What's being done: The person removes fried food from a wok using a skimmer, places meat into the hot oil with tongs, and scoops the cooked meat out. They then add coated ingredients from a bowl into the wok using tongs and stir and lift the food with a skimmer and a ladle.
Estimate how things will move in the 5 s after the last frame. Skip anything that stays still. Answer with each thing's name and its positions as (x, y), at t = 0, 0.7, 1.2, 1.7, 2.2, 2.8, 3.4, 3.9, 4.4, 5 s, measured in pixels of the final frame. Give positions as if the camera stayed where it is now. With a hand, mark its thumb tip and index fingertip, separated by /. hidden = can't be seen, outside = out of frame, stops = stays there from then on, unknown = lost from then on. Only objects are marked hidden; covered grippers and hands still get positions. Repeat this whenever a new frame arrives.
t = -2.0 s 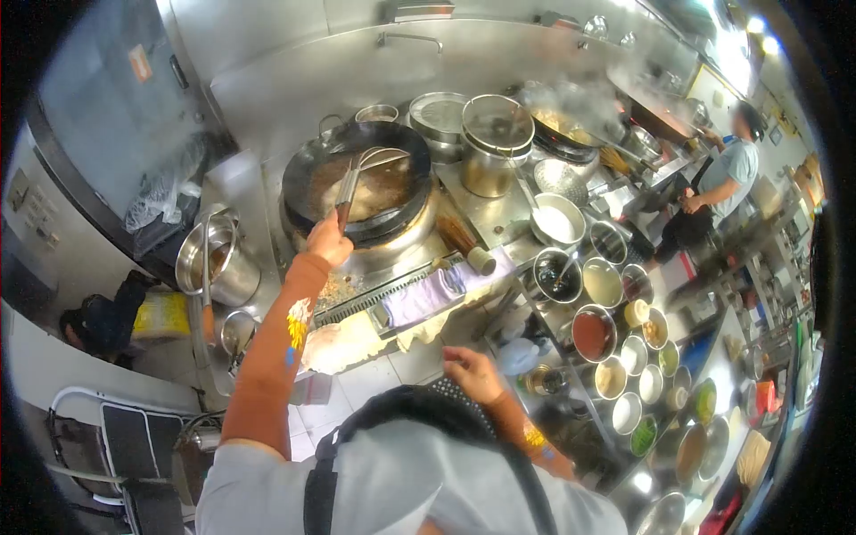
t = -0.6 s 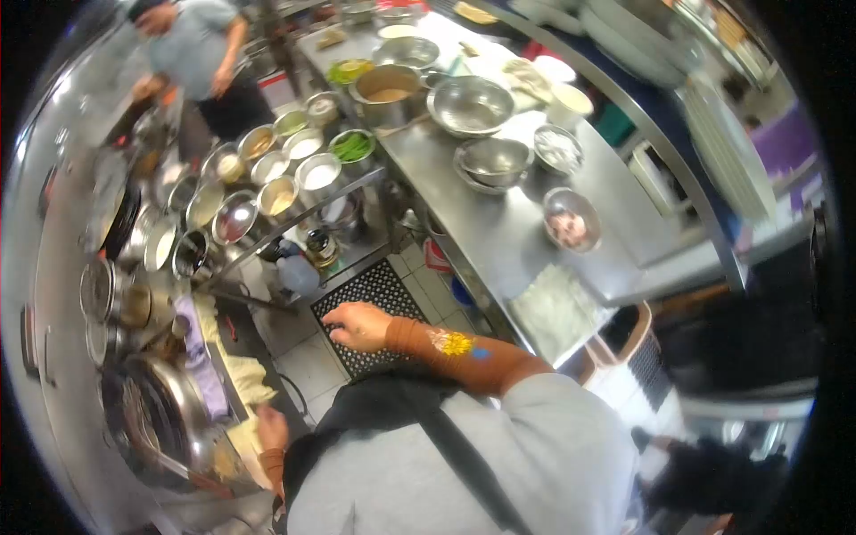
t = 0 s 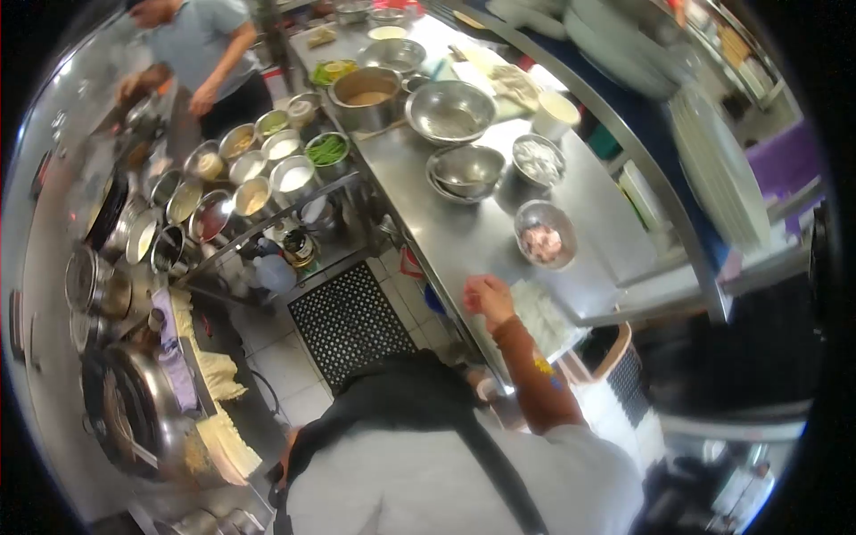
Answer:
mesh skimmer with wooden handle: (123, 428) (123, 428) (123, 428) (123, 428) (123, 428) (123, 428) (123, 428) (123, 428) (124, 442) (93, 452)
left hand: (305, 414)/(303, 407) (333, 461)/(335, 463) (316, 431)/(310, 422) (328, 448)/(327, 446) (327, 450)/(326, 452) (324, 426)/(327, 427) (329, 432)/(325, 427) (185, 458)/(170, 456) (171, 476)/(153, 479) (124, 482)/(125, 481)
right hand: (473, 282)/(467, 281) (418, 266)/(421, 248) (426, 266)/(427, 247) (425, 266)/(426, 247) (421, 264)/(425, 244) (422, 269)/(421, 245) (422, 268)/(421, 246) (350, 298)/(343, 284) (330, 308)/(332, 303) (286, 297)/(286, 296)

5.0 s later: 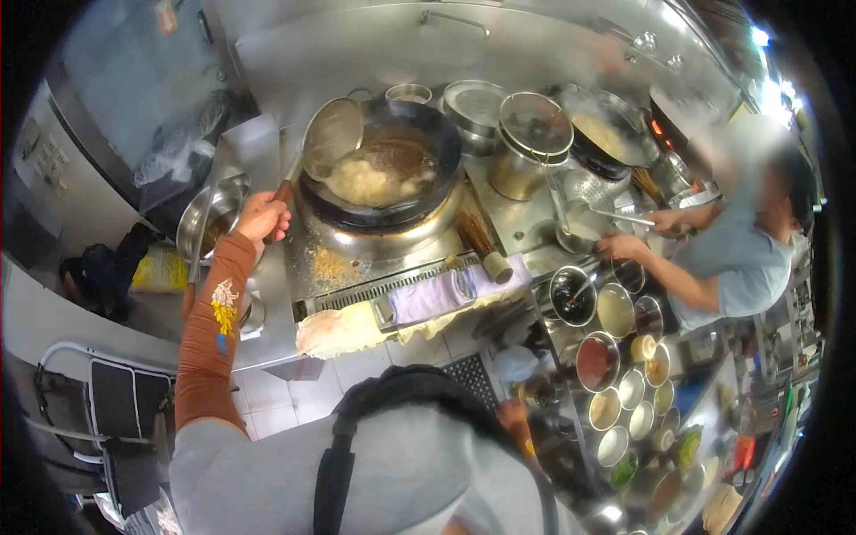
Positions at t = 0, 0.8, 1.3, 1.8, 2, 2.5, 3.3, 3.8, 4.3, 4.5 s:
mesh skimmer with wooden handle: (325, 144) (395, 157) (351, 160) (351, 160) (351, 160) (339, 166) (292, 174) (299, 162) (292, 164) (293, 173)
long steel ladle: (203, 227) (203, 227) (203, 227) (217, 202) (305, 153) (464, 157) (430, 131) (415, 128) (389, 181) (377, 176)
fried meat pieces: hidden (415, 149) (367, 152) (367, 152) (367, 152) (347, 159) (299, 162) (307, 154) (299, 161) (298, 169)
left hand: (286, 206)/(288, 204) (365, 197)/(371, 198) (226, 244)/(217, 226) (234, 262)/(233, 263) (319, 286)/(287, 251) (331, 196)/(338, 202) (315, 248)/(317, 245) (314, 243)/(317, 238) (310, 247)/(314, 241) (310, 249)/(315, 243)
right hand: (497, 408)/(497, 406) (509, 355)/(508, 350) (429, 342)/(428, 336) (324, 315)/(317, 302) (307, 279)/(312, 262) (445, 272)/(453, 246) (448, 228)/(446, 189) (430, 245)/(439, 202) (412, 277)/(413, 242) (417, 292)/(409, 251)

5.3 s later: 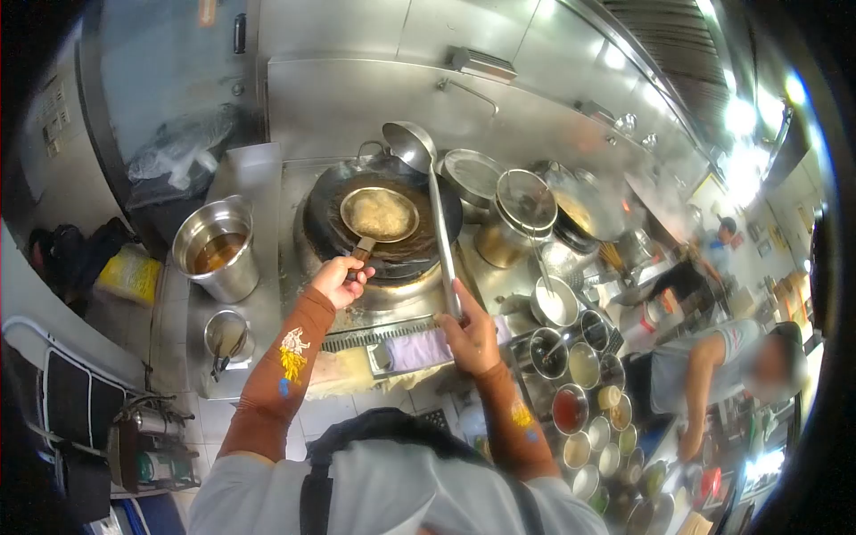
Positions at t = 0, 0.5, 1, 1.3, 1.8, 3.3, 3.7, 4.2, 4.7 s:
mesh skimmer with wooden handle: (376, 222) (379, 221) (379, 221) (389, 224) (385, 207) (351, 211) (357, 208) (313, 328) (313, 322)
long steel ladle: (437, 207) (423, 254) (423, 255) (442, 224) (464, 204) (428, 236) (418, 253) (525, 438) outside
fried meat pieces: (380, 215) (383, 216) (384, 217) (391, 218) (387, 189) (403, 188) (384, 207) (488, 352) outside
left hand: (361, 263)/(363, 261) (364, 267)/(368, 265) (367, 259)/(370, 258) (381, 270)/(382, 269) (357, 302)/(359, 290) (346, 306)/(345, 293) (357, 304)/(352, 297) (349, 432)/(344, 427) (377, 453)/(376, 455)
right hand: (448, 319)/(459, 284) (425, 343)/(436, 314) (428, 344)/(435, 316) (447, 326)/(458, 296) (477, 290)/(482, 256) (454, 288)/(445, 272) (445, 279)/(437, 276) (551, 494)/(543, 464) outside

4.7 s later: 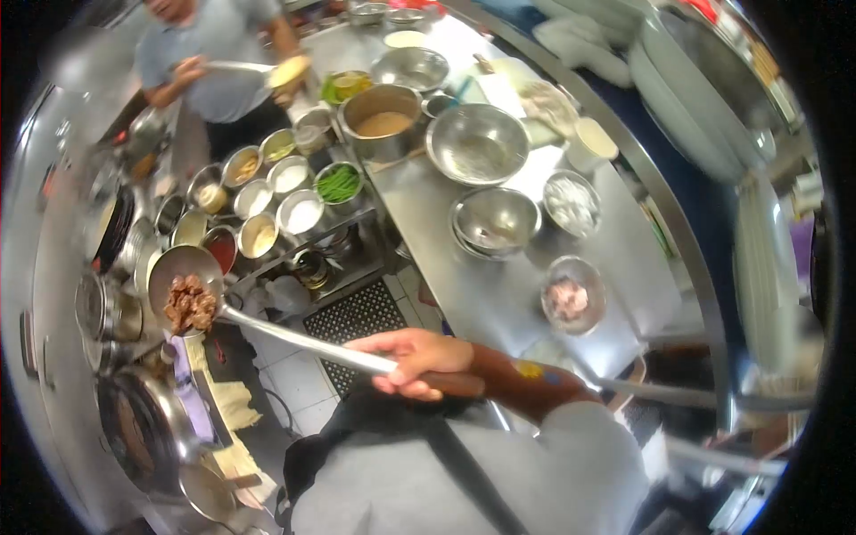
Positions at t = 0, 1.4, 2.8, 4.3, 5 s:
long steel ladle: (281, 334) (280, 284) hidden outside outside
steel bowl of white coated strips: (572, 203) (572, 203) (572, 203) (567, 182) (153, 406)
fried meat pieces: (190, 305) hidden (454, 161) (454, 161) hidden
left hand: (284, 445)/(289, 443) (321, 381)/(320, 367) (171, 495)/(162, 491) outside outside
right hand: (393, 382)/(348, 350) (360, 381)/(337, 339) (311, 379)/(313, 376) (601, 207)/(593, 201) (158, 391)/(160, 392)

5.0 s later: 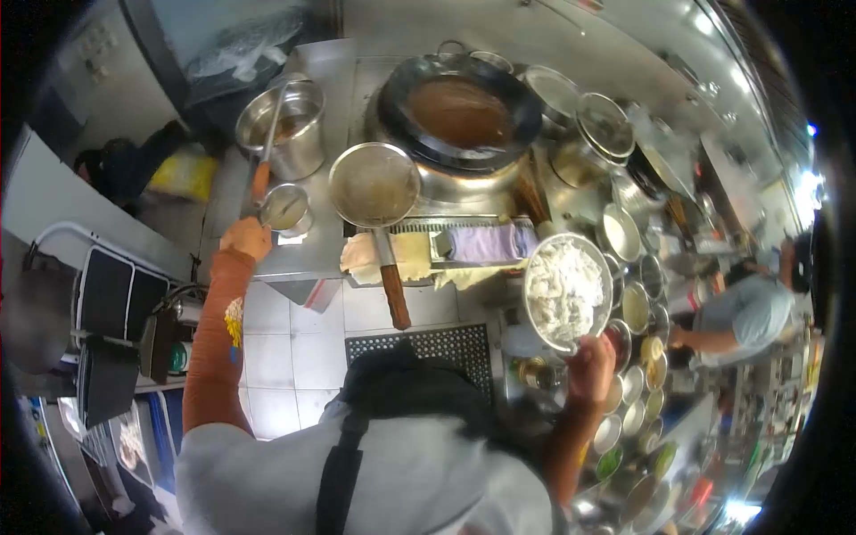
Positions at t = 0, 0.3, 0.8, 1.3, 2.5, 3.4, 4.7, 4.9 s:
steel bowl of white coated strips: (567, 292) (543, 215) (590, 183) (607, 178) (594, 167) (603, 173) (610, 153) (611, 154)
metal tongs: (277, 218) (282, 226) (573, 162) (589, 101) (561, 145) (507, 37) (606, 114) (609, 90)
left hand: (267, 233)/(255, 232) (269, 245)/(256, 246) (551, 166)/(545, 150) (571, 98)/(565, 90) (543, 135)/(535, 126) (486, 31)/(476, 28) (592, 100)/(582, 93) (594, 77)/(586, 70)
right hand: (591, 340)/(584, 334) (570, 252)/(565, 252) (586, 210)/(588, 212) (591, 200)/(592, 203) (582, 191)/(582, 193) (607, 201)/(604, 200) (598, 173)/(598, 175) (599, 172)/(599, 174)

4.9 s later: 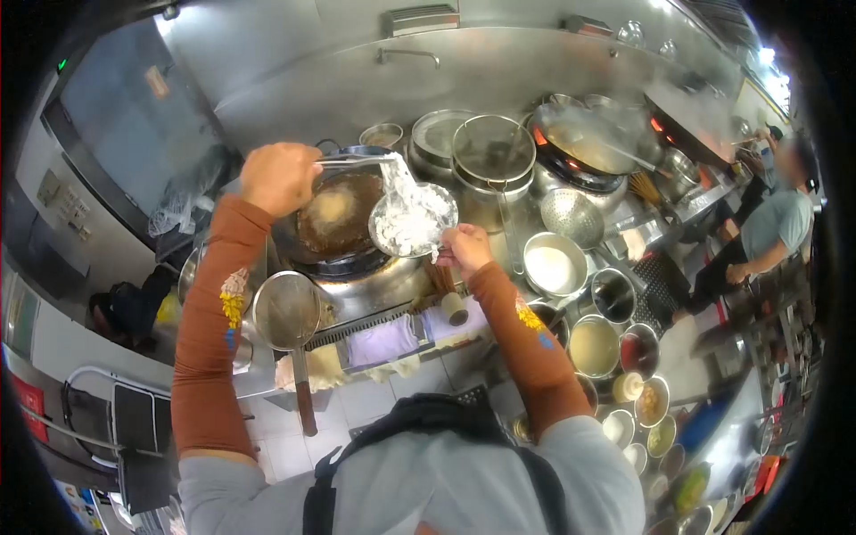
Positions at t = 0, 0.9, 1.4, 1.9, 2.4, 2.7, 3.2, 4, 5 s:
steel bowl of white coated strips: (413, 221) (411, 222) (407, 220) (396, 222) (411, 219) (411, 218) (395, 220) (408, 211) (403, 217)
metal tongs: (354, 160) (294, 162) (359, 180) (329, 176) (313, 211) (297, 180) (353, 215) (362, 224) (354, 215)
left hand: (316, 168)/(313, 163) (273, 169)/(269, 167) (320, 188)/(315, 180) (301, 190)/(294, 191) (289, 219)/(285, 215) (277, 197)/(271, 190) (322, 223)/(314, 220) (335, 231)/(328, 222) (321, 215)/(308, 208)
right hand: (444, 233)/(445, 236) (443, 239)/(443, 241) (439, 237)/(439, 237) (424, 236)/(427, 236) (439, 236)/(442, 237) (441, 235)/(442, 236) (424, 236)/(426, 237) stops

